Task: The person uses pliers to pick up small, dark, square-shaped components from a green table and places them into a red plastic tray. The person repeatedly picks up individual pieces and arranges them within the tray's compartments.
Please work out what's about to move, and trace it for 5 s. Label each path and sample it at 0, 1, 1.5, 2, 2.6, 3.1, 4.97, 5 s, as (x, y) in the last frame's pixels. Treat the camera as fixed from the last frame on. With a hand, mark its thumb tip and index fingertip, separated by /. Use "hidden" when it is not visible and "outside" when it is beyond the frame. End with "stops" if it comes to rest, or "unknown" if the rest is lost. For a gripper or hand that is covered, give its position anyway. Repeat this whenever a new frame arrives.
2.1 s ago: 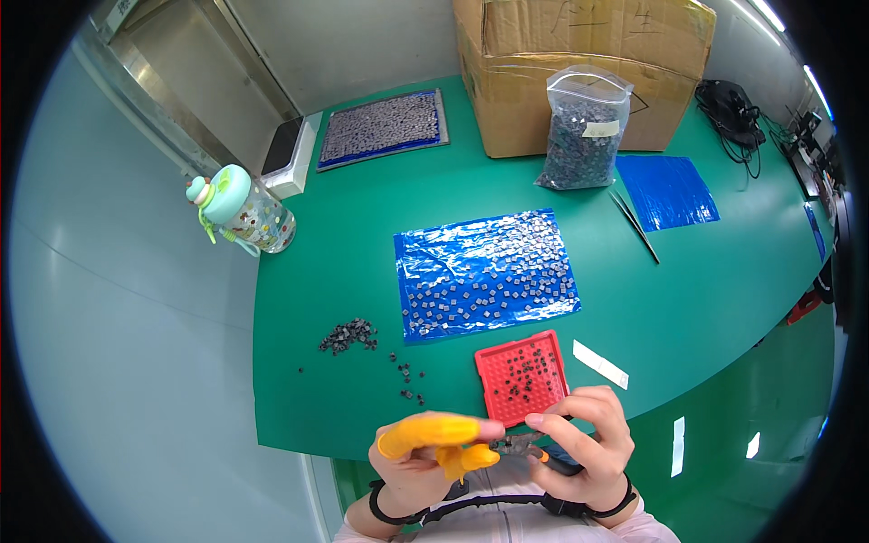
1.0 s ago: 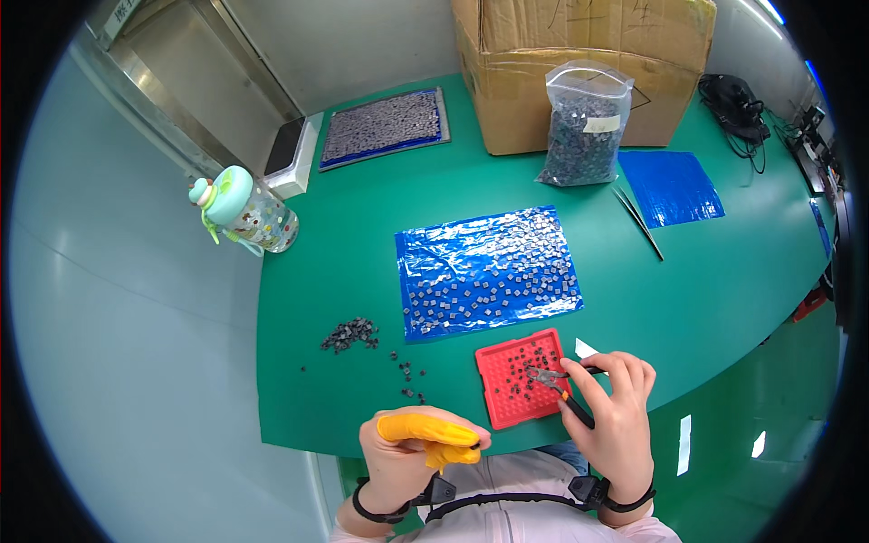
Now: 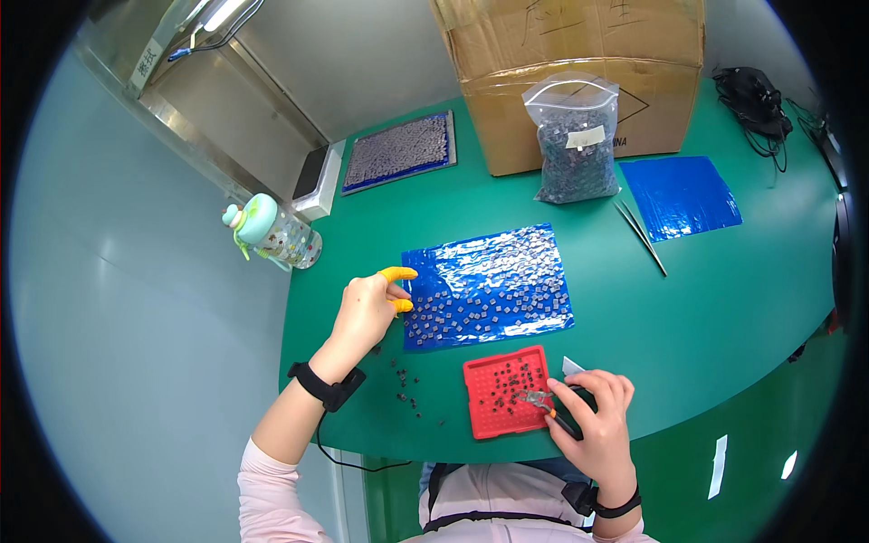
orange-and-black pliers: (550, 407) (557, 403) (548, 405) (539, 408) (518, 435) (528, 439) hidden hidden
small dark square component: hidden hidden hidden hidden (480, 425) (496, 429) stops
left hand: (400, 302)/(409, 275) (376, 352)/(371, 340) (345, 362)/(339, 354) (411, 417)/(406, 400) (478, 425)/(472, 413) (492, 435)/(487, 413) (490, 440)/(483, 418) (489, 440)/(482, 418)
right hand: (554, 419)/(554, 387) (558, 420)/(556, 389) (527, 416)/(532, 390) (535, 421)/(539, 391) (518, 444)/(520, 415) (529, 448)/(531, 418) unknown

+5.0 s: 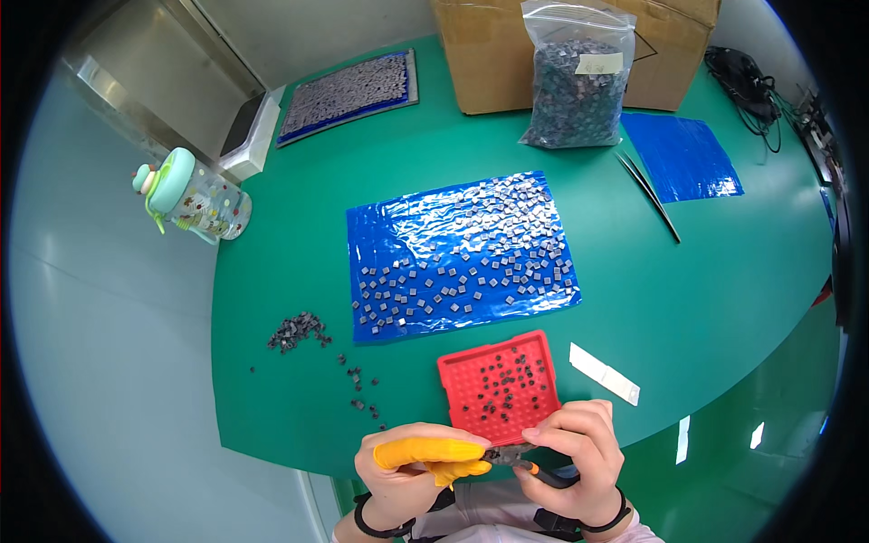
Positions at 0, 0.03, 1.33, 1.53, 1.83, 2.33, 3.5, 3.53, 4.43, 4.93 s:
small dark square component: (489, 455) (488, 455) (371, 298) (375, 301) (373, 301) (370, 302) hidden hidden hidden hidden
left hand: (480, 462)/(469, 435) (479, 462)/(467, 435) (361, 305)/(361, 286) (364, 308)/(363, 291) (360, 311)/(360, 292) (348, 316)/(364, 283) (309, 338)/(304, 323) (309, 339)/(304, 324) (459, 455)/(448, 431) (462, 445)/(463, 419)

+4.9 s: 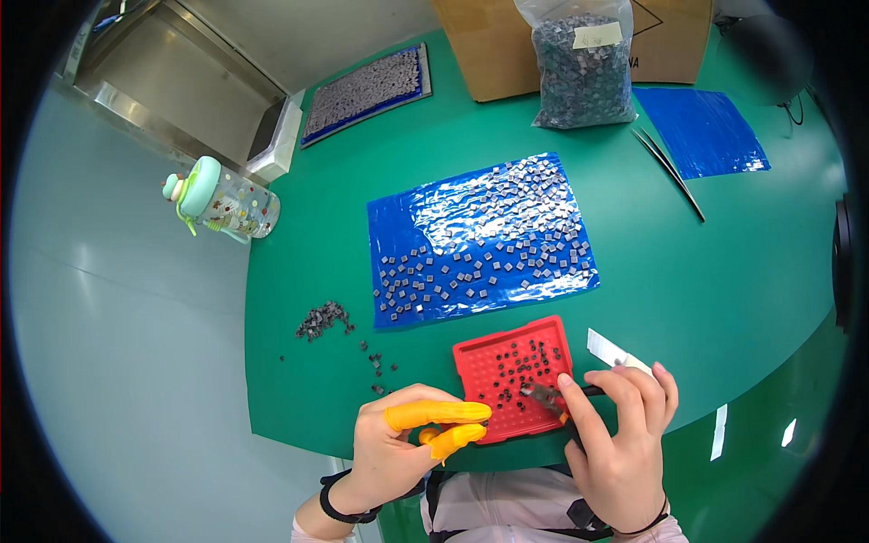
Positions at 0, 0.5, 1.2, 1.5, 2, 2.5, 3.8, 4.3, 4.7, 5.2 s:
orange-and-black pliers: (559, 405) (534, 445) (531, 451) (535, 451) (538, 448) (542, 461) (539, 453) (539, 452) (540, 449) (544, 444)
small dark square component: (485, 422) (465, 442) (478, 444) (484, 445) (485, 443) (488, 456) (492, 448) (489, 449) (487, 443) (499, 441)
left hand: (475, 432)/(476, 405) (459, 451)/(458, 425) (472, 461)/(467, 432) (478, 460)/(474, 431) (492, 448)/(477, 427) (482, 452)/(491, 435) (479, 445)/(478, 426) (477, 453)/(476, 428) (470, 448)/(484, 425) (483, 455)/(488, 425)
right hand: (584, 438)/(568, 387) (542, 459)/(551, 415) (535, 461)/(552, 422) (539, 461)/(554, 421) (549, 453)/(553, 423) (545, 463)/(552, 432) (540, 463)/(551, 425) (535, 463)/(550, 422) (546, 458)/(557, 422) (547, 454)/(557, 413)

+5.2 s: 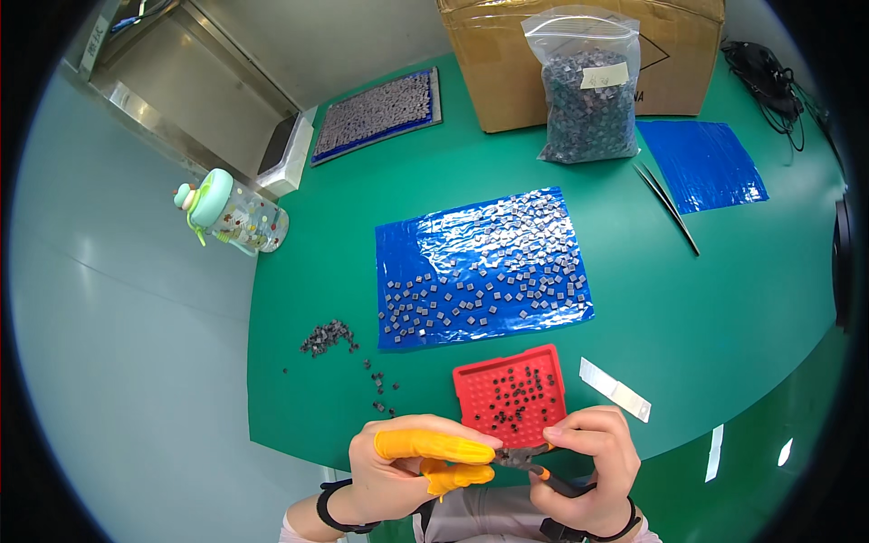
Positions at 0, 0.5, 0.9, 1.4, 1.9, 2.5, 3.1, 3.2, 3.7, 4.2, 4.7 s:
orange-and-black pliers: (536, 463) (533, 463) (536, 467) (561, 415) (558, 416) (557, 418) (561, 419) (567, 418) (573, 418) (571, 421) (533, 467)
small dark square component: (494, 459) (485, 454) (487, 461) hidden hidden (386, 282) stops
small dark square component: hidden hidden hidden hidden hidden hidden hidden hidden hidden (343, 343) (466, 460)
left hand: (478, 471)/(484, 444) (468, 458)/(479, 431) (473, 457)/(488, 436) (433, 432)/(439, 414) (367, 301)/(372, 287) (358, 286)/(372, 274) (349, 294)/(355, 278) (345, 321)/(347, 304) (338, 347)/(333, 337) (334, 349)/(332, 339) (462, 472)/(453, 433)
right hand: (538, 473)/(549, 435) (542, 472)/(553, 439) (544, 475)/(554, 444) (572, 439)/(582, 403) (567, 437)/(579, 401) (567, 438)/(579, 402) (571, 438)/(580, 403) (576, 436)/(587, 401) (579, 436)/(592, 401) (578, 437)/(590, 403) (538, 477)/(548, 440)

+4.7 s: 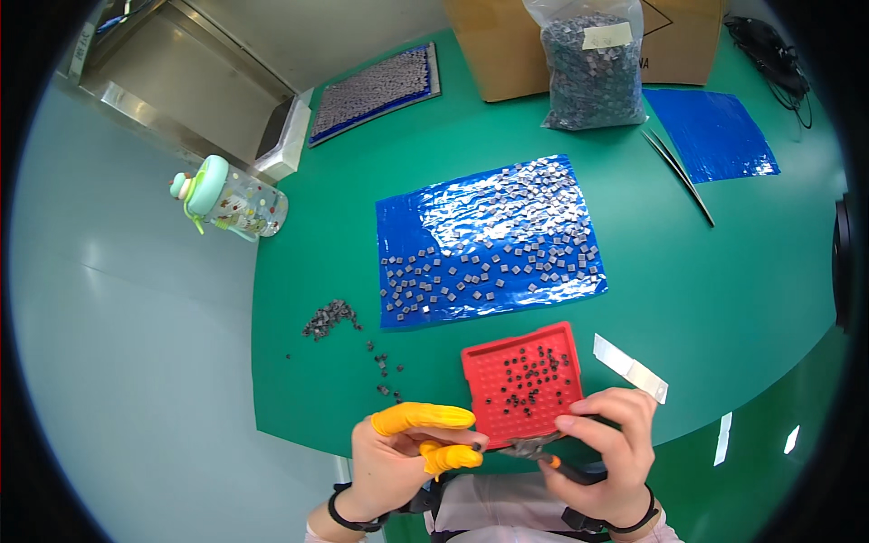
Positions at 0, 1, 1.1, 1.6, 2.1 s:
small dark square component: (477, 445) (509, 454) stops
left hand: (472, 458)/(463, 416) (505, 461)/(504, 430) (508, 467)/(512, 434) (502, 453)/(507, 434) (506, 461)/(509, 447)

